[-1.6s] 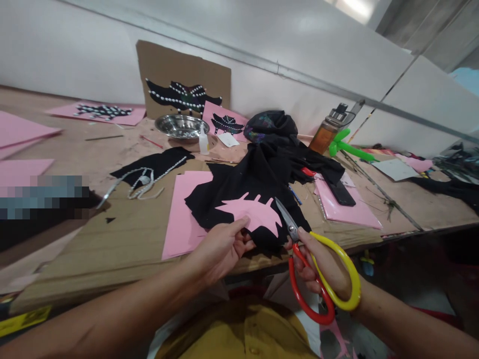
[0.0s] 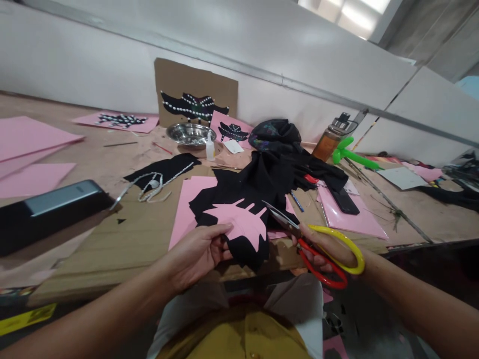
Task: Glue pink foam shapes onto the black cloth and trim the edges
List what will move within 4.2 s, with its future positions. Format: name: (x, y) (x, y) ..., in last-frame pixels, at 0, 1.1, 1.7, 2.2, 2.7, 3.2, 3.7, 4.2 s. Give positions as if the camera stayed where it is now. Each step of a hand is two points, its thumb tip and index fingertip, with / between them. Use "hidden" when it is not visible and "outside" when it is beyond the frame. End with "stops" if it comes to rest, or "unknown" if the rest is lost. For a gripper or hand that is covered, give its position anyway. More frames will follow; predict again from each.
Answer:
red and yellow scissors: (308, 238) (304, 228) (302, 227) (300, 226) (294, 223) (293, 224) (289, 220) (286, 218)
left hand: (233, 230)/(237, 227) (233, 227)/(239, 220) (231, 227)/(235, 221) (228, 224)/(237, 217) stops
right hand: (298, 224)/(295, 248) (292, 213)/(303, 243) (291, 215)/(292, 237) (291, 210)/(301, 242) (284, 207)/(290, 239) (281, 209)/(282, 235) (277, 202)/(277, 231) (275, 203)/(278, 229)

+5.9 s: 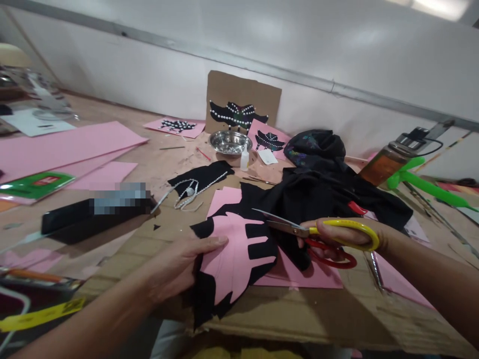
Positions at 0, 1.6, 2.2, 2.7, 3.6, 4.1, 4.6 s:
red and yellow scissors: hidden (309, 235) (311, 237) (302, 236) (298, 237) (299, 238) (295, 233)
pink foam shape on black backing: (234, 254) (228, 256) (227, 258) (227, 259) (225, 263) (223, 264) (219, 264)

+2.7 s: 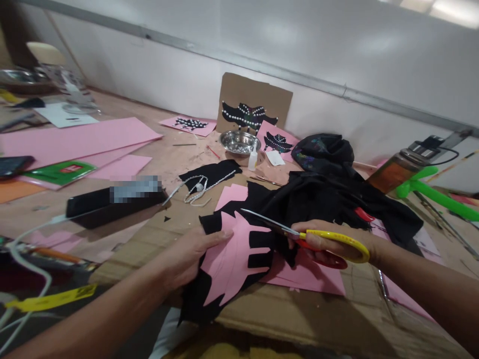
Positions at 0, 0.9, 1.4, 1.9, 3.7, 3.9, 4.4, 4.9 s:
red and yellow scissors: (308, 237) (304, 238) (305, 238) (302, 234) (298, 234) (298, 233) (304, 237) (303, 239)
pink foam shape on black backing: (233, 254) (232, 258) (230, 258) (226, 258) (220, 254) (221, 254) (218, 262) (211, 269)
left hand: (238, 234)/(239, 226) (239, 237)/(242, 232) (236, 235)/(238, 227) (234, 235)/(236, 226) (232, 221)/(237, 200) (233, 222)/(239, 207) (228, 247)/(230, 244) (223, 254)/(226, 250)
right hand: (303, 241)/(295, 252) (300, 240)/(294, 253) (296, 246)/(294, 253) (289, 247)/(291, 249) (284, 260)/(288, 242) (284, 253)/(289, 243) (304, 261)/(286, 243) (298, 267)/(286, 248)

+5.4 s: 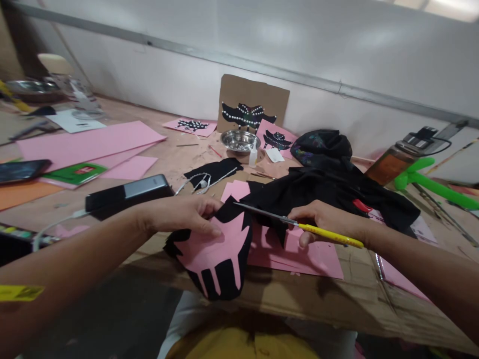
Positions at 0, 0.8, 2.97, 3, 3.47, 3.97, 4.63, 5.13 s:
red and yellow scissors: (303, 226) (301, 230) (310, 249) (310, 250) (302, 250) (305, 231) (285, 203) (325, 154)
pink foam shape on black backing: (216, 248) (214, 249) (209, 254) (209, 254) (213, 258) (214, 255) (234, 161) (250, 188)
large black cloth: (326, 191) (326, 195) (322, 201) (322, 201) (322, 201) (322, 201) (319, 196) (319, 175)
left hand: (225, 238)/(226, 237) (224, 239)/(224, 237) (214, 250)/(241, 225) (214, 250)/(241, 225) (221, 257)/(241, 238) (220, 250)/(239, 234) (226, 155)/(225, 153) unknown
right hand: (296, 251)/(290, 236) (297, 259)/(283, 233) (306, 269)/(287, 245) (307, 269)/(287, 246) (298, 271)/(285, 256) (289, 245)/(294, 241) (289, 213)/(284, 199) (327, 159)/(325, 149)

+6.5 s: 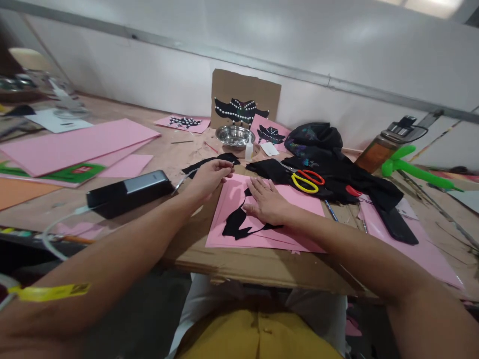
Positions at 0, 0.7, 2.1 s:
right hand: (241, 205)/(247, 182) (252, 194)/(253, 169) unknown

